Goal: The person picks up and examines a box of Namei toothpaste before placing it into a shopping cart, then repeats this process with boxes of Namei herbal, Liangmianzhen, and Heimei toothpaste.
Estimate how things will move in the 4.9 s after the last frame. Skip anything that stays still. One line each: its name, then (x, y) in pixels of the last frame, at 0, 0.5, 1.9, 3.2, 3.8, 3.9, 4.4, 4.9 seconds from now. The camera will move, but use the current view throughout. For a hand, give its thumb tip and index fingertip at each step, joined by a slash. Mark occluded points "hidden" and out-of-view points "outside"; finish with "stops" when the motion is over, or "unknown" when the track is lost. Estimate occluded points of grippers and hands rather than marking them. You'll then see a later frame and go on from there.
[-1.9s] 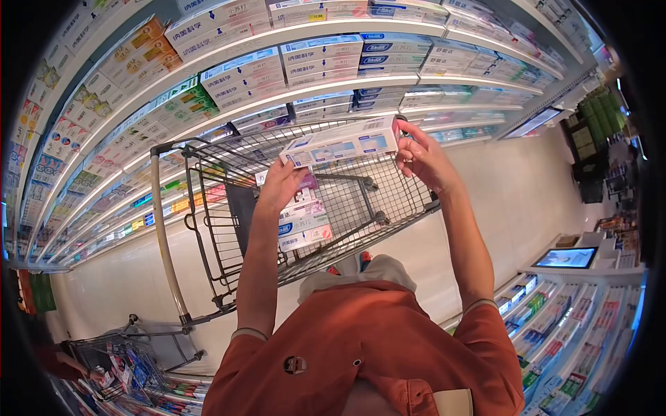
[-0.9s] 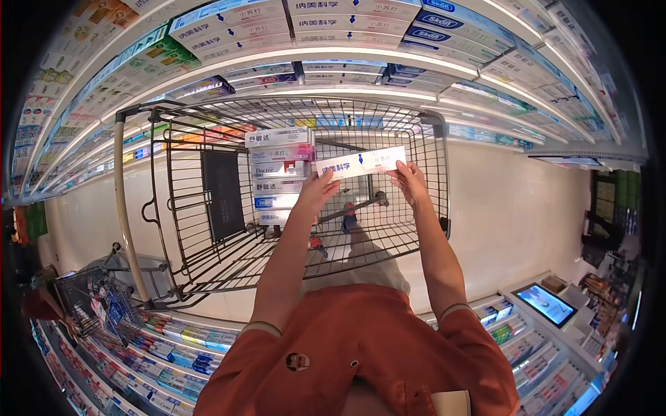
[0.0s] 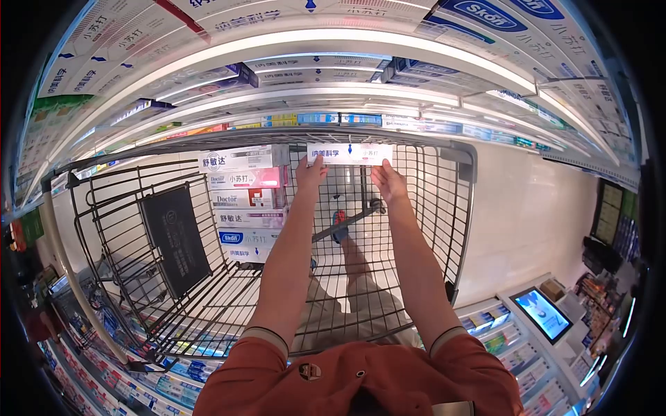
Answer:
white and pink Namei toothpaste box: hidden hidden hidden outside (415, 412) (423, 412) (412, 404) (406, 407)
left hand: (321, 155)/(315, 156) (318, 199)/(305, 192) (229, 288)/(234, 259) outside/(162, 412) outside outside outside outside/(227, 415)
right hand: (385, 160)/(380, 165) (361, 193)/(361, 185) unknown

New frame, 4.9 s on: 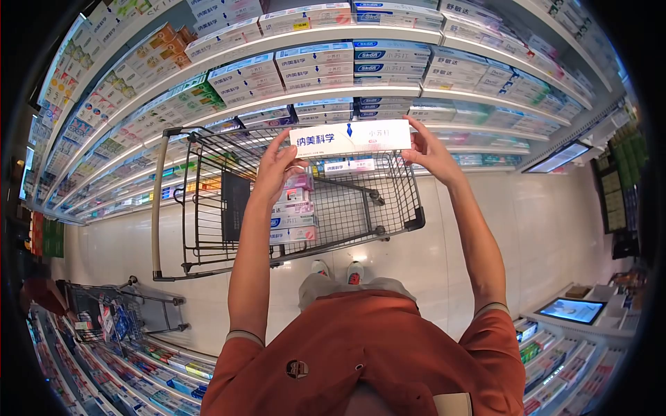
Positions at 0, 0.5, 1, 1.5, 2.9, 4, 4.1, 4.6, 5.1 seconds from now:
white and pink Namei toothpaste box: (350, 137) (356, 141) (354, 143) (360, 144) (374, 148) (337, 155) (333, 159) (325, 155) (313, 149)
left hand: (295, 147)/(290, 133) (300, 154)/(302, 137) (299, 152)/(305, 148) (311, 164)/(306, 146) (333, 158)/(339, 149) (293, 162)/(297, 159) (293, 165)/(298, 162) (276, 160)/(278, 154) (259, 154)/(267, 146)
right hand: (403, 150)/(404, 119) (408, 147)/(407, 129) (409, 149)/(407, 130) (408, 155)/(407, 134) (414, 148)/(399, 151) (384, 160)/(382, 145) (374, 163)/(372, 146) (366, 170)/(376, 141) (352, 163)/(364, 139)

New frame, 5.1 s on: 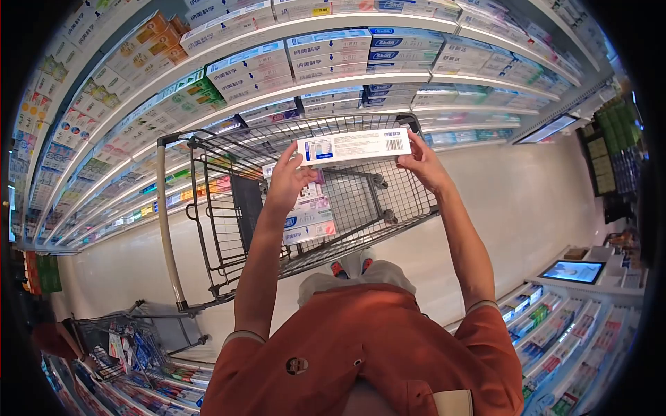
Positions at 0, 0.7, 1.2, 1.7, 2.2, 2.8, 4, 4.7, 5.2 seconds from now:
white and pink Namei toothpaste box: (354, 146) (361, 171) (359, 174) (357, 168) (207, 189) stops
metal shopping cart: (304, 203) (304, 203) (304, 203) (304, 203) (304, 203) (304, 203) (308, 197) (277, 206) (236, 218)
left hand: (295, 155)/(297, 144) (322, 161)/(326, 165) (343, 159)/(341, 166) (341, 155)/(340, 160) (343, 181)/(334, 184) (319, 212)/(308, 204) (246, 265)/(234, 251) (210, 275)/(203, 267) (171, 283)/(167, 280)
right hand: (400, 159)/(402, 132) (385, 158)/(387, 150) (375, 154)/(380, 157) (375, 149)/(380, 152) (377, 151)/(385, 152) (351, 129)/(350, 126) (433, 189)/(436, 183) (402, 201)/(403, 194) (353, 216)/(355, 213)

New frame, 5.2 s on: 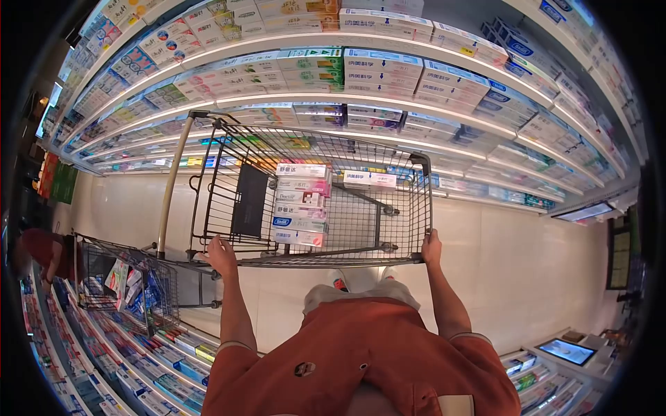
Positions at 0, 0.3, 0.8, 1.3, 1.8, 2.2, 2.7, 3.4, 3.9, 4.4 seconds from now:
metal shopping cart: (310, 201) (292, 199) (260, 195) (235, 190) (225, 185) stops
white and orange toothpaste box: outside outside outside outside outside outside outside outside (286, 69) (276, 84)
left hand: (222, 241)/(218, 236) (220, 242)/(216, 239) (229, 239)/(224, 234) (234, 229)/(228, 226) (228, 222)/(223, 218) (223, 217)/(214, 211) (254, 110)/(249, 98) (270, 88)/(265, 74) (241, 79)/(244, 67) (235, 85)/(241, 81)
right hand: (427, 235)/(429, 233) (403, 233)/(404, 231) (357, 228)/(362, 226) (317, 223)/(321, 219) (298, 215)/(303, 206) (316, 167)/(318, 154) outside outside (302, 71)/(319, 53) (297, 91)/(318, 64)

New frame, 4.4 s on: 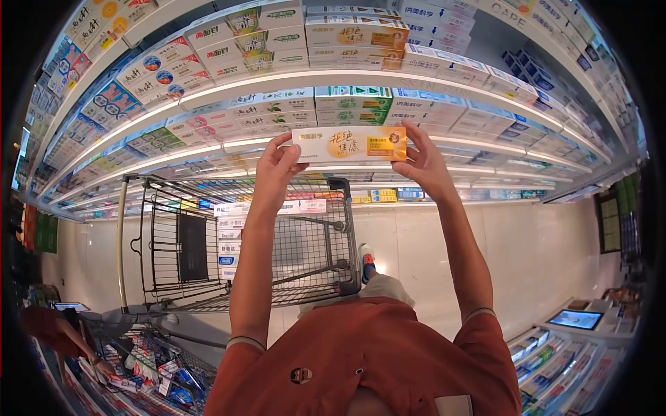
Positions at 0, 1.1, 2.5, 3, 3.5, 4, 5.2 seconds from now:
white and orange toothpaste box: (349, 145) (353, 171) (367, 208) (357, 221) (310, 232) (294, 232) (302, 220)
left hand: (295, 146)/(294, 135) (306, 177)/(307, 168) (331, 216)/(327, 207) (326, 222)/(326, 220) (287, 233)/(288, 233) (277, 231)/(278, 233) (292, 231)/(282, 233)
right hand: (395, 165)/(404, 123) (402, 176)/(395, 164) (406, 202)/(400, 210) (392, 214)/(386, 220) (339, 231)/(341, 232) (309, 234)/(313, 235) (312, 227)/(322, 222)

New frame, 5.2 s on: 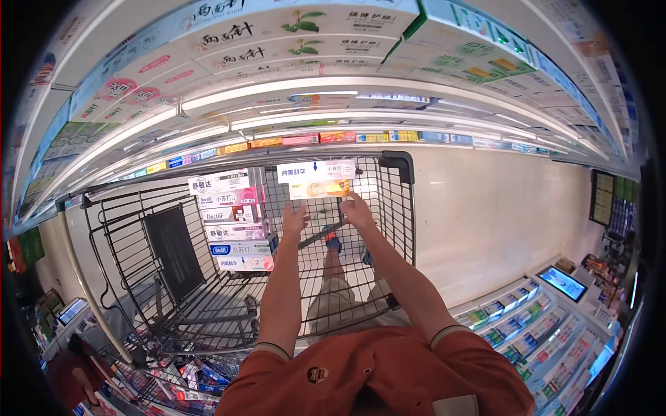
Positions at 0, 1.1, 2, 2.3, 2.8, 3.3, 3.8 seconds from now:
white and orange toothpaste box: (319, 189) (333, 189) stops
white and orange toothpaste box: hidden hidden (640, 210) (558, 255) (519, 240) (523, 256) (509, 259)
left hand: (305, 205)/(289, 202) (315, 248)/(303, 241) (476, 268)/(443, 200) (523, 281)/(527, 230) (488, 262)/(484, 229) (488, 286)/(467, 233) (464, 287)/(456, 245)

